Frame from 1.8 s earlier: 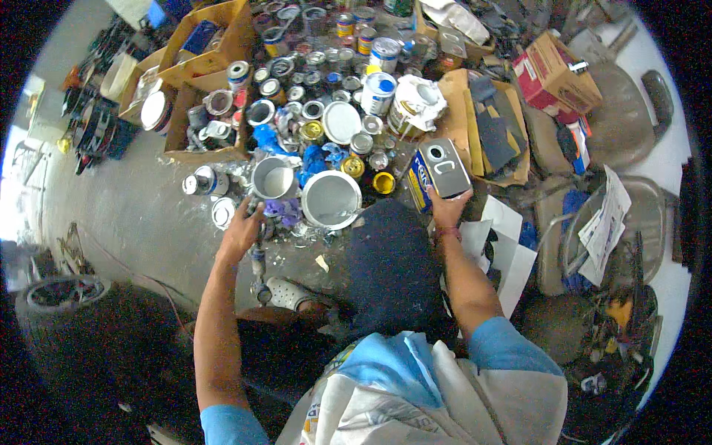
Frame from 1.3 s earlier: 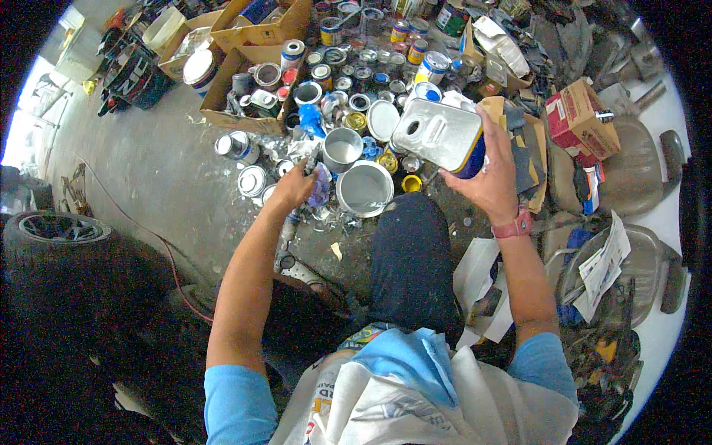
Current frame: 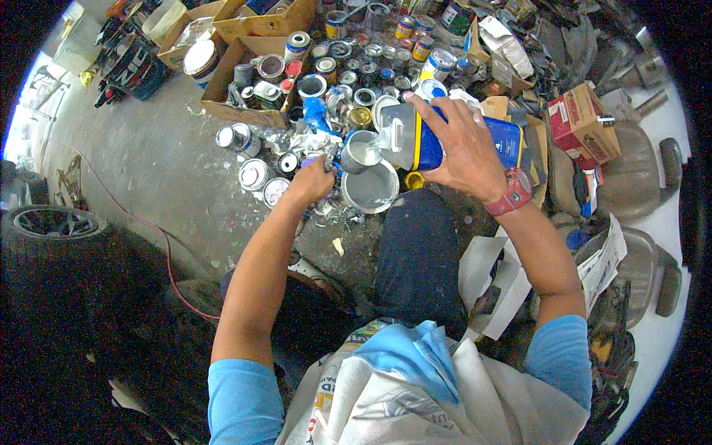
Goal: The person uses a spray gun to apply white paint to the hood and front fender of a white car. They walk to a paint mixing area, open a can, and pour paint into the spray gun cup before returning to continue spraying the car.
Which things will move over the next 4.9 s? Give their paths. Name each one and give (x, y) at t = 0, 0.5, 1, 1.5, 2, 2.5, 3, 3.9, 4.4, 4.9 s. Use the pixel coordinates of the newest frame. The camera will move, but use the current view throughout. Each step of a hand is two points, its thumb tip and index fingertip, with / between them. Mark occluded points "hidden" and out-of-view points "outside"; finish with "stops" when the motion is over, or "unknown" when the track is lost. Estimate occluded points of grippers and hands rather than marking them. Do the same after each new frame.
metal spray gun with cup: (355, 155) (366, 155) (324, 139) (292, 158) (315, 158) (319, 156) (326, 149) (342, 154) stops
blue and yellow rectangular thinner can: (447, 140) (448, 136) (478, 172) (468, 187) (459, 188) stops
paint-covered stirring stick: (379, 201) (379, 201) (379, 201) (379, 201) (378, 199) (428, 165) (439, 145) (342, 132) (344, 136) (360, 123)
left hand: (336, 167)/(320, 155) (346, 169)/(335, 153) (310, 159)/(295, 151) (281, 178)/(266, 169) (299, 178)/(286, 170) (301, 176)/(285, 164) (304, 171)/(291, 156) (319, 174)/(309, 155) stops
right hand: (425, 167)/(413, 94) (441, 166)/(454, 95) (477, 172)/(519, 163) (464, 202)/(496, 207) (396, 212)/(391, 199) (467, 154)/(461, 157) (497, 143)/(488, 144) (352, 120)/(356, 120) (348, 121)/(351, 118) (363, 102)/(364, 99)

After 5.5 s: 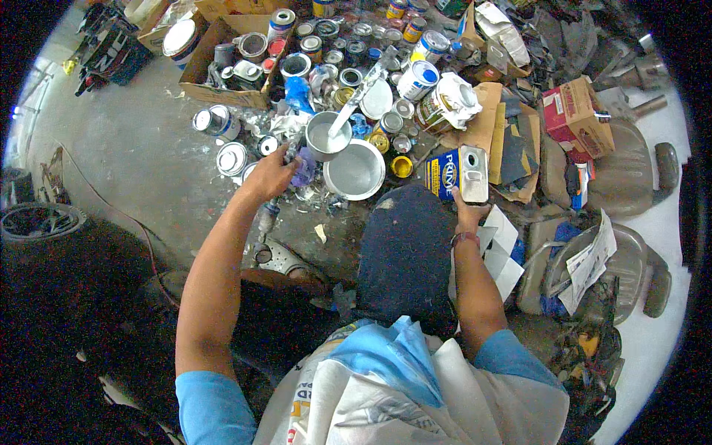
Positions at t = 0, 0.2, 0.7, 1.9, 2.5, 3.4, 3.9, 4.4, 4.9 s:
metal spray gun with cup: (320, 139) (324, 136) (335, 131) (332, 128) (333, 128) (310, 136) (341, 136) (336, 135) (324, 131)
blue and yellow rectangular thinner can: (457, 175) (457, 174) (460, 146) (389, 115) (430, 134) (459, 177) (456, 179) stops
left hand: (299, 160)/(285, 145) (305, 158)/(290, 143) (314, 149)/(301, 136) (313, 144)/(299, 132) (310, 147)/(296, 136) (295, 157)/(278, 147) (318, 164)/(310, 155) (321, 154)/(308, 137) (305, 151)/(289, 135)
right hand: (457, 188)/(488, 191) (450, 185)/(482, 187) (462, 166)/(509, 117) (402, 146)/(386, 59) (433, 148)/(485, 86) (450, 187)/(483, 198) (385, 88)/(390, 95) (352, 108)/(359, 108) (330, 110)/(354, 107)

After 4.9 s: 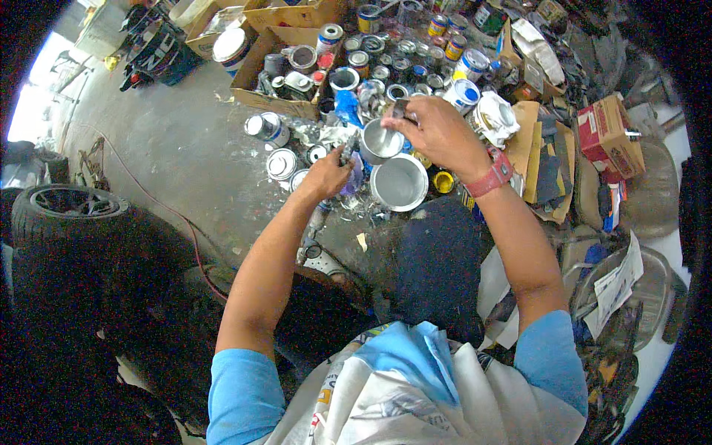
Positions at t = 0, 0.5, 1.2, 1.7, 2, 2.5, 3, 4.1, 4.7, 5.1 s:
metal spray gun with cup: (373, 144) (371, 142) (355, 140) (320, 144) (318, 143) (314, 134) (278, 127) hidden hidden hidden
paint-covered stirring stick: (395, 117) (398, 112) (446, 120) (408, 176) (410, 184) (410, 184) (410, 184) hidden hidden hidden
round white spray cup lid: (503, 115) (503, 115) (503, 115) (503, 115) (503, 115) (500, 115) (479, 81) hidden hidden hidden
red air hose: (194, 239) (194, 239) (194, 239) (194, 239) (194, 239) (194, 239) (194, 239) hidden hidden (38, 126)
left hand: (354, 162)/(339, 145) (351, 161)/(337, 147) (339, 161)/(323, 150) (312, 163)/(301, 158) (312, 161)/(297, 155) (308, 148)/(295, 145) (261, 132)/(253, 130) unknown
right hand: (383, 125)/(403, 123) (385, 120)/(404, 121) (492, 115)/(477, 114) (432, 189)/(422, 187) (433, 219)/(426, 220) (495, 127)/(507, 103) (464, 93)/(476, 65) unknown

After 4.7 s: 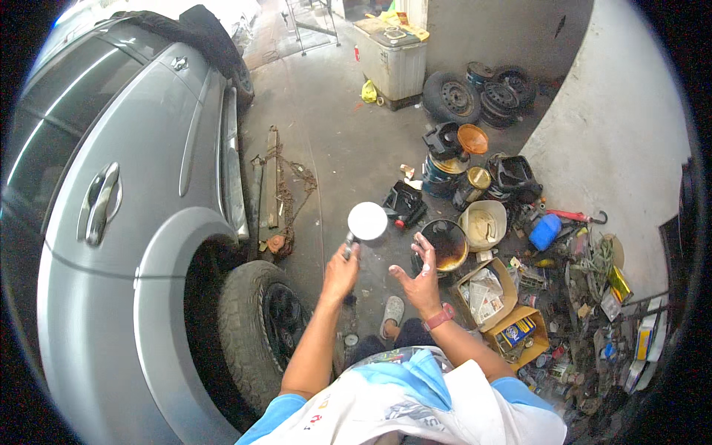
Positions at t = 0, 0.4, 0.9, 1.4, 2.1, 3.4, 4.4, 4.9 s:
metal spray gun with cup: (362, 228) (315, 106) (320, 48) (314, 5) outside outside (189, 14) (163, 33)
round white spray cup lid: (367, 220) (317, 90) (330, 38) outside outside outside hidden hidden
red air hose: hidden (318, 254) (292, 133) (288, 79) (295, 39) (266, 16) (221, 28) (194, 43)
left hand: (356, 246)/(352, 255) (314, 111)/(313, 124) (310, 44)/(311, 54) (291, 91)/(292, 101) (263, 81)/(262, 87) (246, 40)/(246, 43) (209, 48)/(209, 49) (189, 60)/(190, 63)
right hand: (387, 270)/(417, 236) (309, 156)/(323, 129) (303, 63)/(319, 51) (302, 9)/(314, 7) outside outside (188, 15)/(188, 17) (162, 34)/(162, 36)

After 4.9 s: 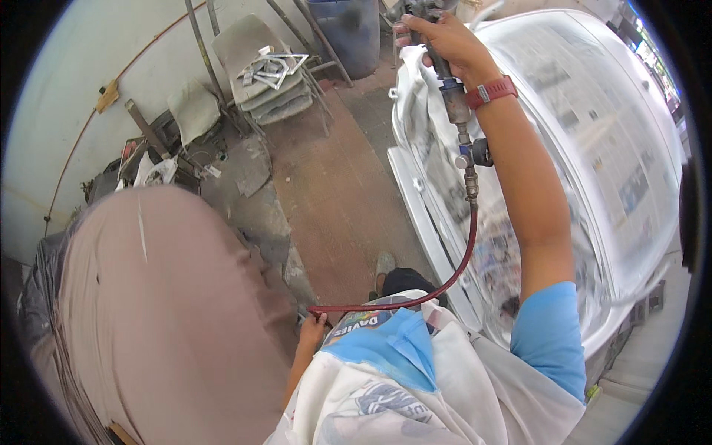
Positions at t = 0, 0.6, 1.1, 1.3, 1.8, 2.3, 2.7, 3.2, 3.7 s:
metal spray gun with cup: (428, 16) outside outside outside outside outside (550, 12) (544, 22) (533, 23)
round white spray cup lid: hidden hidden outside outside outside outside (557, 11) (549, 21) (538, 22)
red air hose: (423, 299) (354, 108) (367, 39) (389, 21) outside outside (489, 9) (500, 19) (502, 17)
left hand: (325, 315)/(322, 316) (280, 158)/(280, 163) (308, 76)/(308, 79) (329, 48)/(328, 51) (393, 6)/(393, 8) outside outside outside outside
right hand: (409, 20)/(406, 24) outside outside outside outside outside (544, 8)/(550, 14) (538, 21)/(547, 23) (528, 21)/(536, 25)

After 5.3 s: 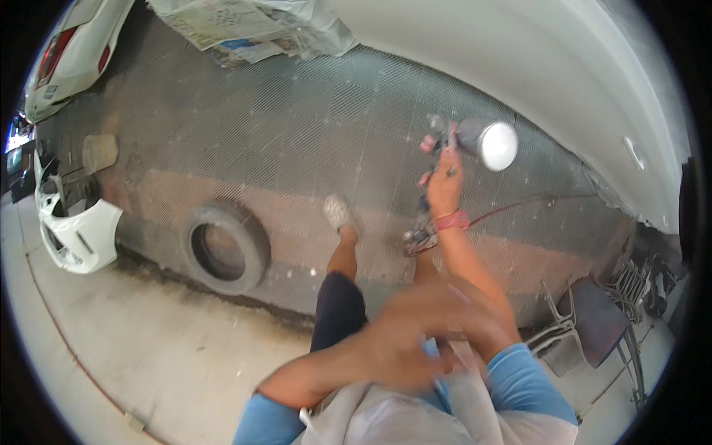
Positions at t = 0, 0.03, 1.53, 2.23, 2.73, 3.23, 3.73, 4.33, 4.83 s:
metal spray gun with cup: (458, 136) (449, 134) (571, 193) (416, 86) (513, 127) (589, 202) (524, 141) (452, 69) (613, 208)
round white spray cup lid: (500, 146) (485, 142) (584, 211) (439, 84) (539, 139) (605, 219) (549, 154) (490, 67) (630, 227)
red air hose: (517, 204) (507, 198) (455, 188) (485, 171) (535, 173) (491, 200) (550, 187) (519, 186) (540, 225)
left hand: (470, 359)/(481, 335) (426, 301)/(431, 284) (363, 264)/(354, 264) (355, 270)/(346, 274) unknown
right hand: (448, 148)/(453, 127) (437, 143)/(442, 125) (576, 189)/(567, 180) (409, 89)/(401, 85) (506, 129)/(496, 123) (590, 198)/(580, 192) (515, 144)/(509, 133) (440, 82)/(437, 66) (609, 211)/(595, 206)

